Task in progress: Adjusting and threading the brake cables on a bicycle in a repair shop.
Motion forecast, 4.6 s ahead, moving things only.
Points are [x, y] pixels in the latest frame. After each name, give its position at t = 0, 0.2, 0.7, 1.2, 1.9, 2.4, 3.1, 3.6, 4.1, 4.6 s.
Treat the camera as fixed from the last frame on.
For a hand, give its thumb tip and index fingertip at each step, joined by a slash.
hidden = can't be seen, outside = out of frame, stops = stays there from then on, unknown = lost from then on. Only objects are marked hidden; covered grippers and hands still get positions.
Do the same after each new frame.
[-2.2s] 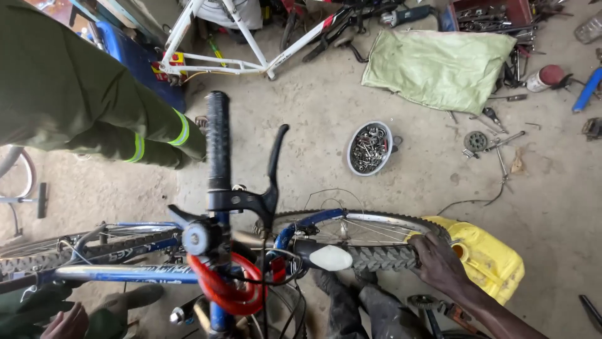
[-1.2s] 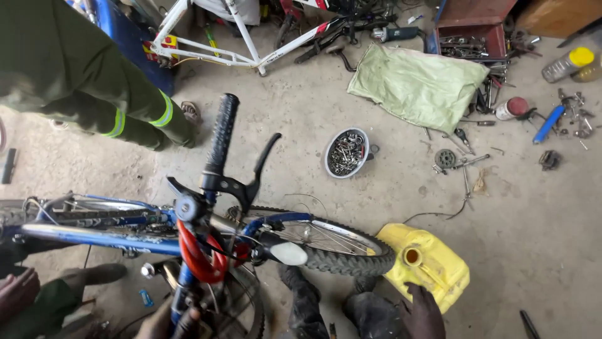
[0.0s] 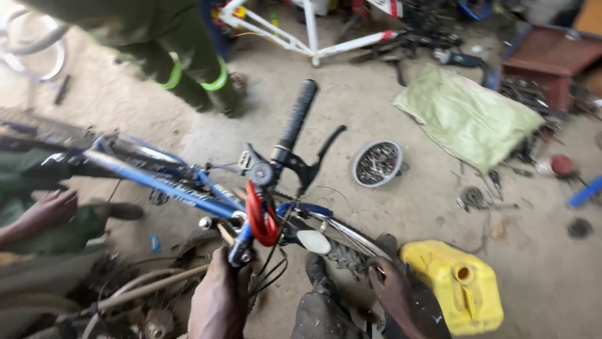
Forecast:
blue mountain bicycle: [230, 212] [226, 218] [230, 219] [226, 214] [257, 245] [272, 237] stops
Y-shaped socket wrench: hidden hidden hidden hidden hidden [440, 330] [365, 305] [363, 303] [360, 302] [357, 300]
small metal hex key: hidden hidden hidden hidden hidden hidden outside [330, 314] [304, 336] outside
left hand: [248, 270]/[232, 261] [244, 278]/[227, 273] [237, 297]/[203, 283] outside [419, 314]/[398, 305] [410, 324]/[399, 317] outside [334, 320]/[338, 314] [316, 333]/[324, 322] outside
right hand: [370, 271]/[369, 261] [360, 261]/[357, 252] [351, 273]/[336, 250] [356, 248]/[352, 252] [388, 279]/[376, 274] [452, 266]/[440, 270] [362, 315]/[357, 313] unknown

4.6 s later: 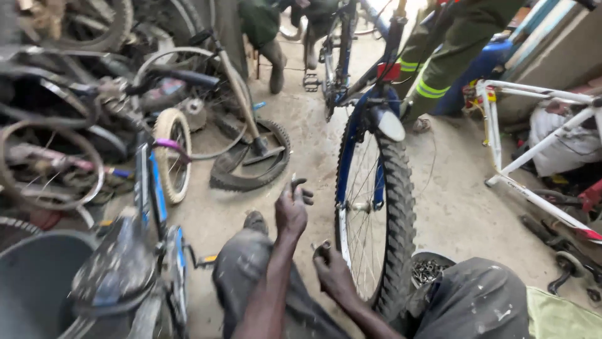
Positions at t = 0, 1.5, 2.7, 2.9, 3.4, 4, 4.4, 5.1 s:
blue mountain bicycle: [378, 99] [388, 78] [386, 87] [391, 90] [398, 87] [392, 87] [410, 103] [410, 103]
Y-shaped socket wrench: [323, 250] [440, 120] [407, 115] [400, 114] [391, 131] [406, 144] [483, 179] [477, 276]
small metal hex key: [293, 180] [420, 92] [413, 88] [415, 85] [420, 96] hidden hidden hidden
left hand: [297, 191]/[306, 182] [413, 89]/[422, 87] [417, 93]/[429, 96] [423, 94]/[436, 99] [421, 100]/[432, 100] [430, 111]/[420, 117] [461, 162]/[450, 157] [470, 184]/[469, 170]
right hand: [316, 258]/[315, 260] [451, 106]/[439, 103] [425, 113]/[421, 113] [424, 116]/[420, 114] [429, 120]/[422, 123] [437, 134]/[432, 129] [490, 163]/[490, 154] [482, 259]/[481, 260]

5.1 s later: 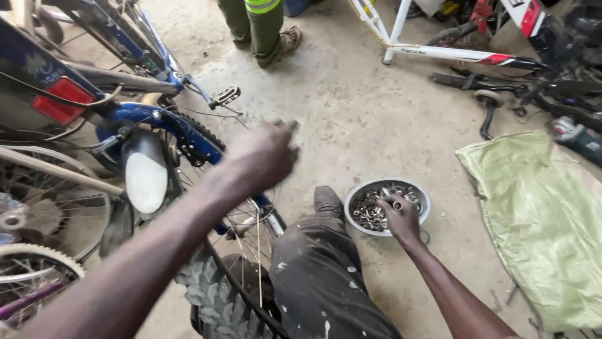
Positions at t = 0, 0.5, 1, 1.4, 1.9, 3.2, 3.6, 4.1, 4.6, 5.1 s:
blue mountain bicycle: [122, 118] [105, 140] [116, 143] [119, 125] [110, 116] [108, 107] [110, 110] [109, 108] [99, 111] [92, 105]
Y-shaped socket wrench: [393, 202] [326, 169] [170, 143] [145, 147] [143, 139] [153, 144] [155, 143] [173, 152] [166, 142] [176, 132]
left hand: [291, 163]/[287, 138] [148, 111]/[144, 119] [156, 101]/[156, 100] [166, 90]/[167, 90] [167, 93]/[168, 92] [185, 102]/[171, 83] [183, 98]/[170, 83] [182, 94]/[169, 80] [168, 92]/[174, 89] [163, 91]/[172, 88]
right hand: [378, 200]/[378, 200] [317, 171]/[303, 165] [155, 145]/[136, 140] [130, 150]/[115, 151] [136, 146]/[123, 154] [143, 153]/[131, 156] [136, 148]/[125, 145] [169, 147]/[163, 138] [162, 147]/[160, 146] [160, 134]/[163, 131]

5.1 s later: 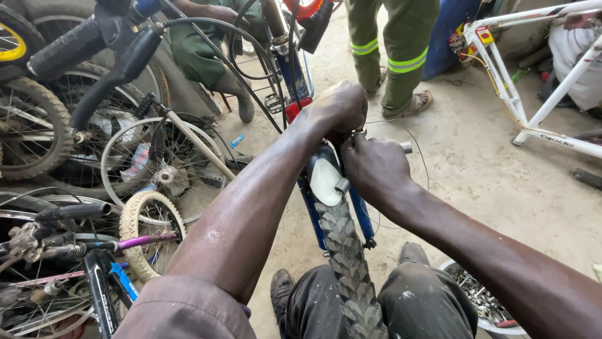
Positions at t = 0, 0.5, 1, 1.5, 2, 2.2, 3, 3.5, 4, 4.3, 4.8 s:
blue mountain bicycle: [306, 118] [314, 133] [316, 140] [322, 139] [324, 142] [323, 139] [311, 134] [306, 135] [299, 139] [322, 134] [331, 137]
Y-shaped socket wrench: [367, 155] [401, 165] [392, 220] [364, 171] [353, 172] [353, 170] [362, 165] [350, 162] [362, 166] [364, 169] [359, 180]
left hand: [357, 121]/[363, 120] [361, 124]/[363, 122] [352, 122]/[363, 126] [356, 123]/[366, 125] [354, 129]/[357, 128] [353, 128]/[357, 128] [351, 129]/[356, 130] [354, 128]/[361, 131] [380, 90]/[382, 67] [386, 109]/[389, 112] [380, 120]/[383, 120]
right hand: [358, 153]/[354, 151] [391, 167]/[370, 166] [384, 205]/[371, 202] [345, 166]/[356, 155] [337, 166]/[344, 160] [336, 165]/[343, 160] [348, 156]/[348, 155] [343, 157]/[346, 151] [342, 165]/[345, 159] [349, 173]/[347, 171] [331, 181]/[334, 174]

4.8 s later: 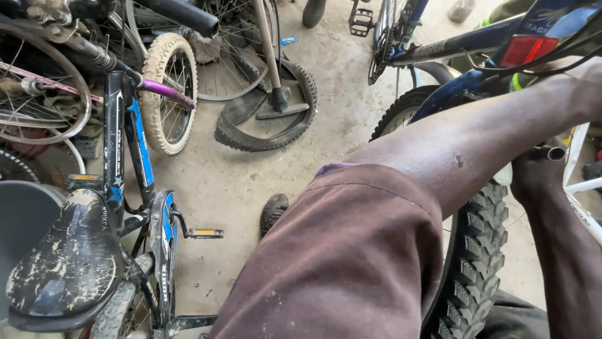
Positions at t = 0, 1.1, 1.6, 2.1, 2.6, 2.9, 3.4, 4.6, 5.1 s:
blue mountain bicycle: [480, 80] [486, 54] [492, 54] [486, 53] [480, 55] [477, 57] [495, 57] [564, 37] [541, 45]
Y-shaped socket wrench: [546, 153] outside [588, 128] [591, 137] outside outside [588, 130] outside [590, 112]
left hand: [571, 93]/[568, 95] [560, 82]/[565, 66] [576, 77]/[575, 65] [549, 86]/[560, 70] [541, 87]/[541, 67] [552, 75]/[539, 72] [575, 91]/[555, 62] [515, 77]/[497, 76] [481, 96]/[491, 76]
right hand: [502, 135]/[505, 128] [597, 100]/[594, 98] [577, 112]/[586, 109] [592, 119]/[601, 104] outside/[598, 92] [600, 101]/[598, 110] [592, 121]/[583, 115] outside [593, 93]/[593, 86]

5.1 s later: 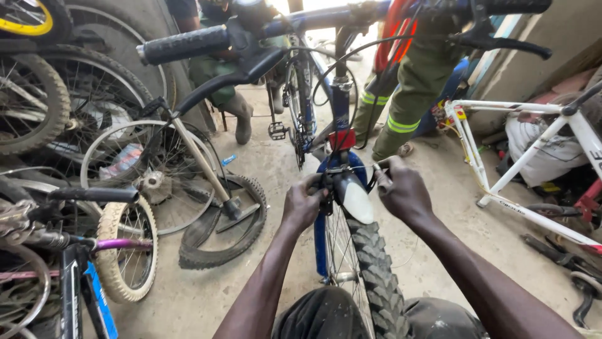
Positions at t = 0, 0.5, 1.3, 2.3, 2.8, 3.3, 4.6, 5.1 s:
blue mountain bicycle: [340, 155] [333, 161] [332, 168] [345, 164] [332, 164] [272, 149] hidden hidden
Y-shaped socket wrench: [386, 181] [369, 189] [373, 190] [451, 226] outside outside outside outside
left hand: [328, 191]/[328, 177] [318, 200]/[318, 182] [317, 215]/[319, 208] [335, 215]/[316, 191] [314, 213]/[308, 192] [279, 261]/[279, 241] unknown
right hand: [378, 172]/[379, 166] [373, 176]/[372, 172] [378, 173]/[381, 175] [429, 214]/[424, 200] unknown

